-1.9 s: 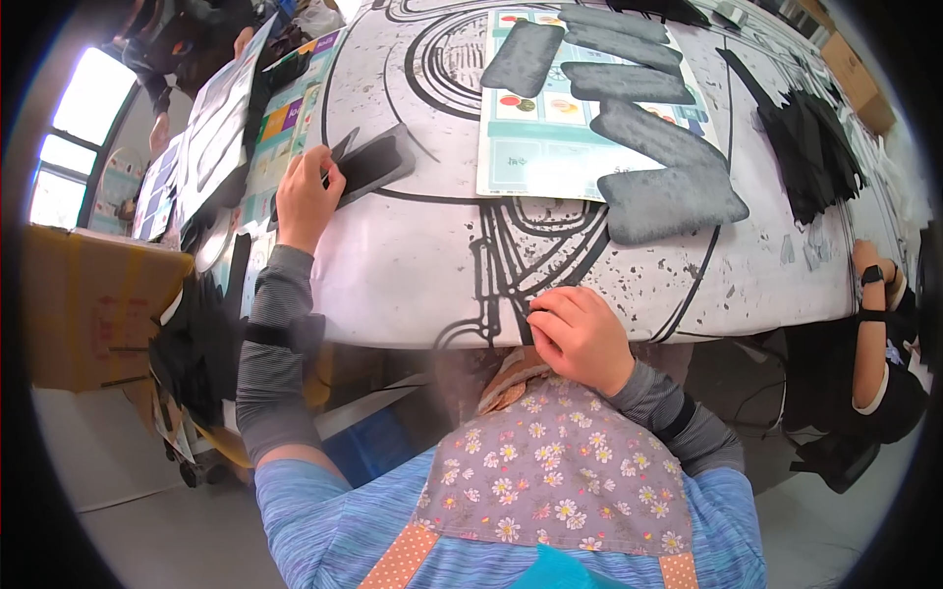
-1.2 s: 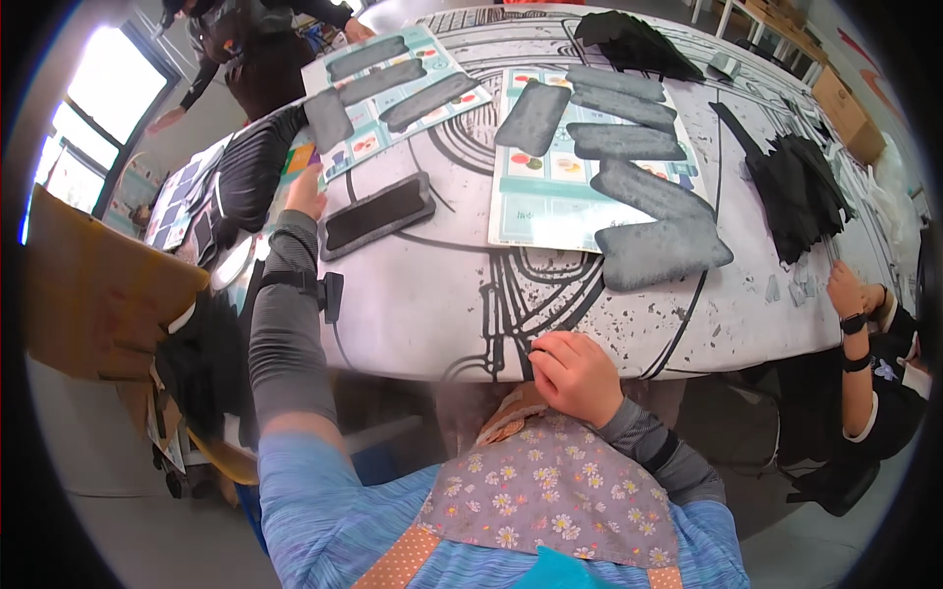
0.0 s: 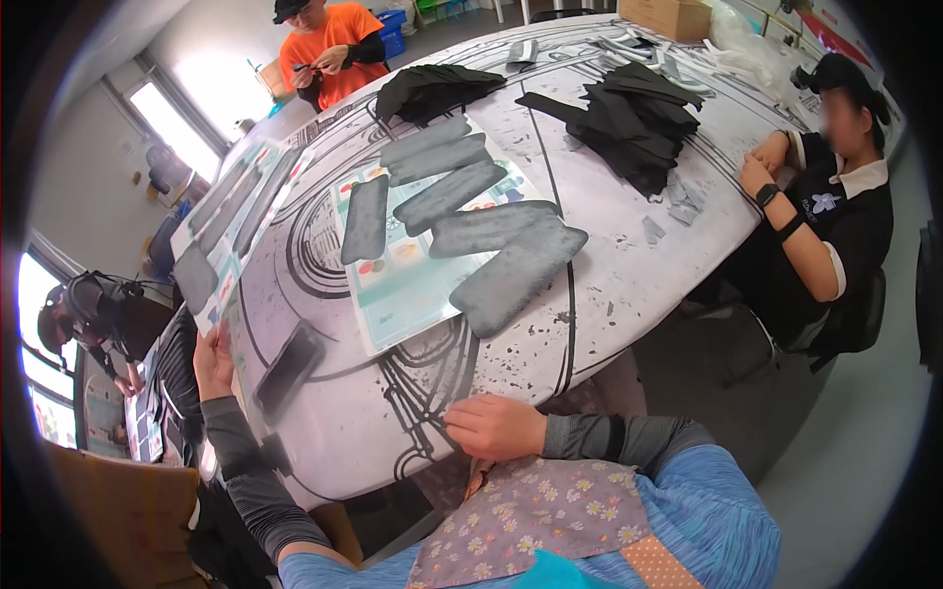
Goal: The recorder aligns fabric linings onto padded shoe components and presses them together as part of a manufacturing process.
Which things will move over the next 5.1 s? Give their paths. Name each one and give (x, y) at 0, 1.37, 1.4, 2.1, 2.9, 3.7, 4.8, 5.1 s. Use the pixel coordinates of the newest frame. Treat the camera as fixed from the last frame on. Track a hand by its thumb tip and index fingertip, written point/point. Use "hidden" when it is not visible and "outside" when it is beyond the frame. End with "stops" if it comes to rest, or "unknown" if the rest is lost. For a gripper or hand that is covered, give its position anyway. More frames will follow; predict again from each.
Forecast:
picture poster tray with four grey pads: (233, 218) (595, 108) (593, 109) (588, 129) stops
grey padded shoe piece: (517, 275) (517, 275) (517, 275) (517, 275) (503, 293) (520, 273) (227, 298) (449, 376)
left hand: (214, 326)/(213, 314) (564, 152)/(561, 170) (560, 153)/(554, 170) (377, 425)/(375, 410) (539, 325)/(528, 310) (524, 259)/(517, 258) (203, 326)/(191, 321) (478, 407)/(478, 406)
right hand: (466, 442)/(457, 431) (478, 458)/(478, 449) (474, 456)/(472, 446) (591, 224)/(596, 227) (568, 231)/(565, 240) (572, 259)/(573, 269) (575, 242)/(573, 247) (572, 297)/(573, 311)

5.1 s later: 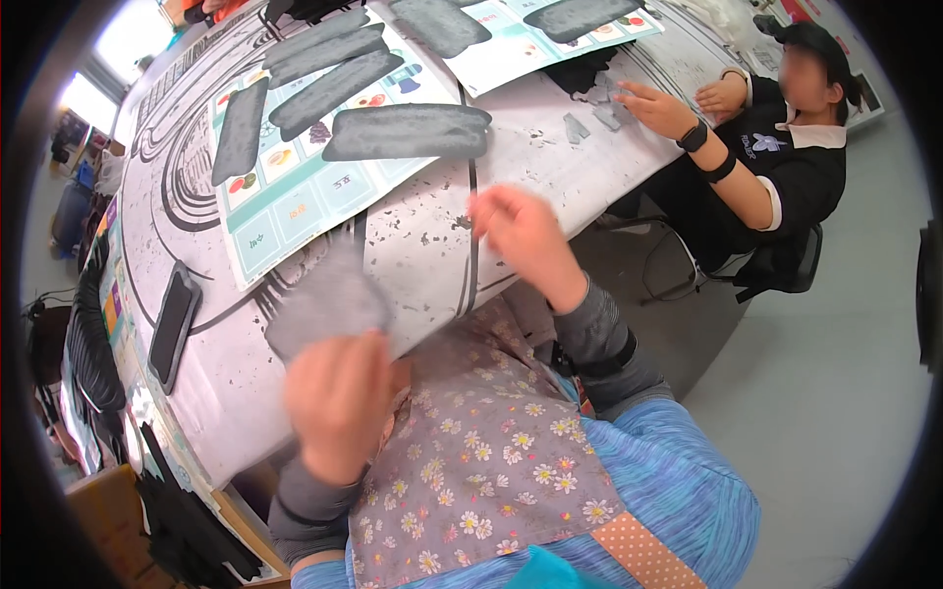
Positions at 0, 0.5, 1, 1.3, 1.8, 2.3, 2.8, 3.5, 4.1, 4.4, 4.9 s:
grey padded shoe piece: (327, 306) (372, 335) (389, 312) (403, 306) (371, 301) stops
black fabric lining: hidden hidden hidden hidden (152, 467) (151, 452) (127, 437) (301, 387) (365, 341) (353, 334) (354, 332)
left hand: (365, 343)/(364, 343) (448, 351)/(440, 354) (400, 396)/(394, 385) (363, 405)/(354, 403) (341, 396)/(325, 387) (153, 435)/(148, 433) (134, 451)/(127, 441) (350, 395)/(353, 383) (373, 392)/(374, 384) (368, 383)/(365, 368) (365, 389)/(362, 370)
right hand: (476, 200)/(478, 217) (447, 295)/(444, 286) (457, 239)/(454, 237) (477, 239)/(472, 238) (498, 222)/(492, 219) (504, 217)/(497, 212) (496, 228)/(489, 223) (403, 400)/(354, 362) (466, 322)/(398, 318) (452, 308)/(392, 305) (441, 311)/(386, 307)

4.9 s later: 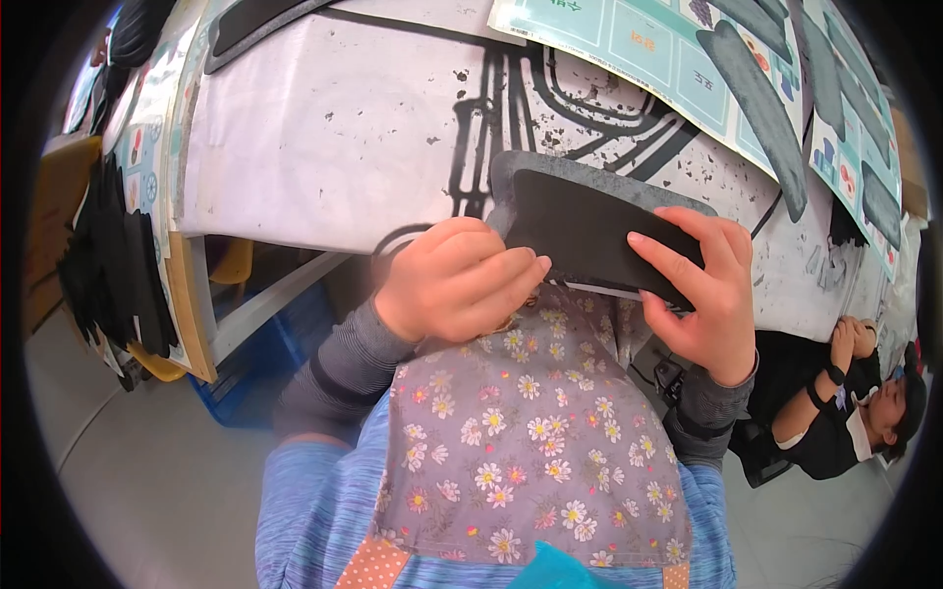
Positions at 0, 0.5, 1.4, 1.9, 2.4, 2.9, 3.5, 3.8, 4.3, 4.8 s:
black fabric lining: (601, 236) (600, 233) (619, 233) (629, 227) (635, 235) (617, 281) (647, 234) (657, 237) (674, 240) (680, 241)
left hand: (508, 274)/(541, 263) (509, 274)/(540, 259) (510, 266)/(541, 255) (487, 264)/(520, 250) (490, 257)/(529, 247) (493, 248)/(543, 156) (477, 238)/(527, 156) (467, 255)/(508, 155) (506, 187)/(502, 120) (601, 247)/(654, 185)
right hand: (664, 291)/(641, 241) (663, 291)/(641, 241) (666, 288)/(667, 230) (664, 275)/(691, 207) (672, 298)/(705, 245) (653, 351)/(649, 345) (661, 256)/(688, 204) (658, 260)/(687, 205) (647, 260)/(676, 205) (681, 286)/(739, 226)

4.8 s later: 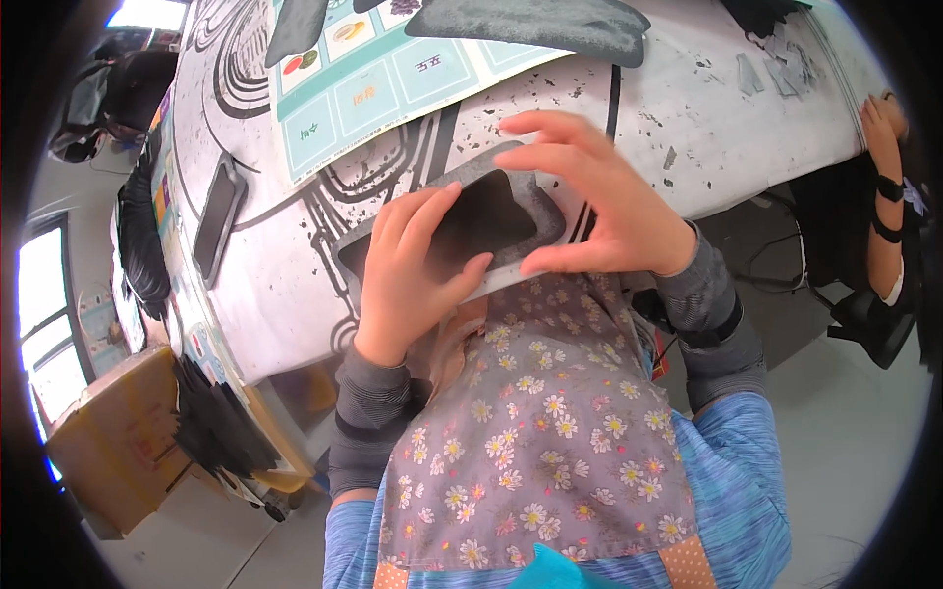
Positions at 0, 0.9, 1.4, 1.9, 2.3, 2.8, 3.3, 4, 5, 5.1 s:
black fabric lining: (460, 224) (420, 266) (432, 257) (447, 241) (469, 232) (465, 237) (463, 234) (451, 235) stops
left hand: (472, 257)/(451, 185) (436, 265)/(413, 216) (431, 267)/(374, 228) (485, 279)/(428, 240) (498, 268)/(463, 239) (508, 268)/(466, 231) (507, 264)/(472, 218) (485, 241)/(479, 219) (487, 289)/(444, 222) (478, 289)/(443, 224)
right hand: (528, 248)/(503, 157) (565, 217)/(543, 176) (568, 215)/(544, 178) (564, 225)/(545, 178) (566, 232)/(543, 179) (574, 233)/(546, 179) unknown

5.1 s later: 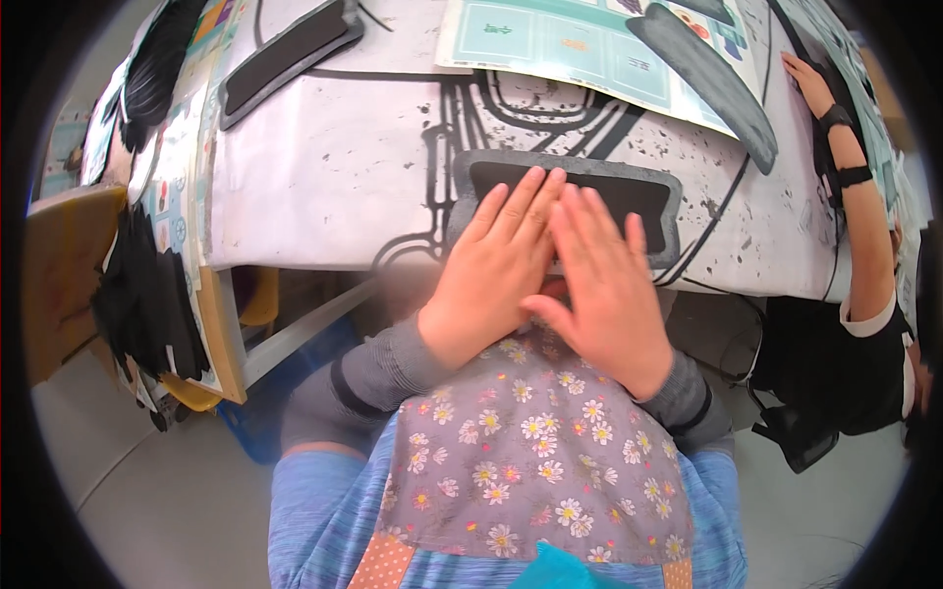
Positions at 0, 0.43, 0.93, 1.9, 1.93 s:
left hand: (554, 268)/(559, 193) (536, 279)/(543, 192) (541, 289)/(552, 225) (460, 220)/(462, 169) (460, 221)/(464, 170)
right hand: (534, 296)/(560, 205) (567, 276)/(623, 186) (516, 318)/(550, 213) (501, 182)/(486, 169) (502, 182)/(485, 168)

